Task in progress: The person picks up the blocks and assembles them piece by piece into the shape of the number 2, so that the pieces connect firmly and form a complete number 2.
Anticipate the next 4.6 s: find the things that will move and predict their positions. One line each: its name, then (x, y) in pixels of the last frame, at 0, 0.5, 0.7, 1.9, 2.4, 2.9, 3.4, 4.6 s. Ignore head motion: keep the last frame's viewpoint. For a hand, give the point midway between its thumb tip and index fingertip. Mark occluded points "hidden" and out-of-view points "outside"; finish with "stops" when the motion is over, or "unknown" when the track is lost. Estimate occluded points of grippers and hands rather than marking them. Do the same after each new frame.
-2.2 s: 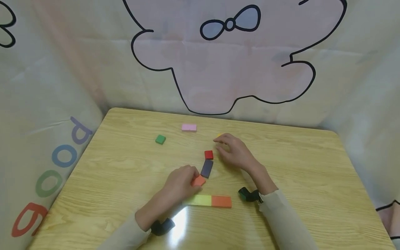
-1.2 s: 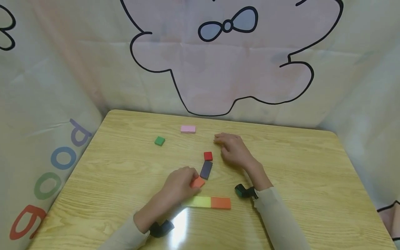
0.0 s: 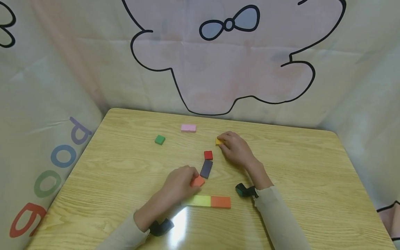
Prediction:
small yellow block: (219, 142) (213, 141) (211, 143) (205, 146) stops
right hand: (221, 142) (216, 142) (213, 143) (206, 145) unknown

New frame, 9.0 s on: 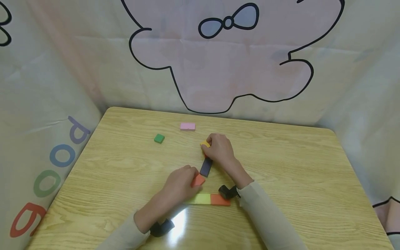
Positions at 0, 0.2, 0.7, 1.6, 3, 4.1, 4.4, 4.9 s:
left hand: (201, 186) (201, 186) (200, 183) (191, 139) (194, 127) (193, 127) (193, 129) (195, 133)

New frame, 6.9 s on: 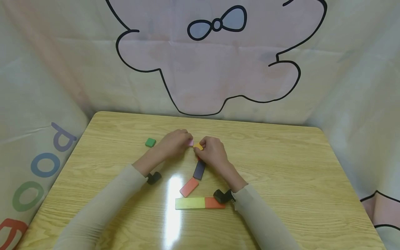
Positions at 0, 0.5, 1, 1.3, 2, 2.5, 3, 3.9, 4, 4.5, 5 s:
small green block: (151, 142) (151, 142) (151, 142) (151, 142) (151, 142) (150, 142) (154, 142) (167, 143) (169, 144) stops
left hand: (192, 142) (191, 138) (172, 134) (165, 136) (155, 140) (151, 147) (154, 147) (170, 148) (170, 148) (172, 149) (174, 147)

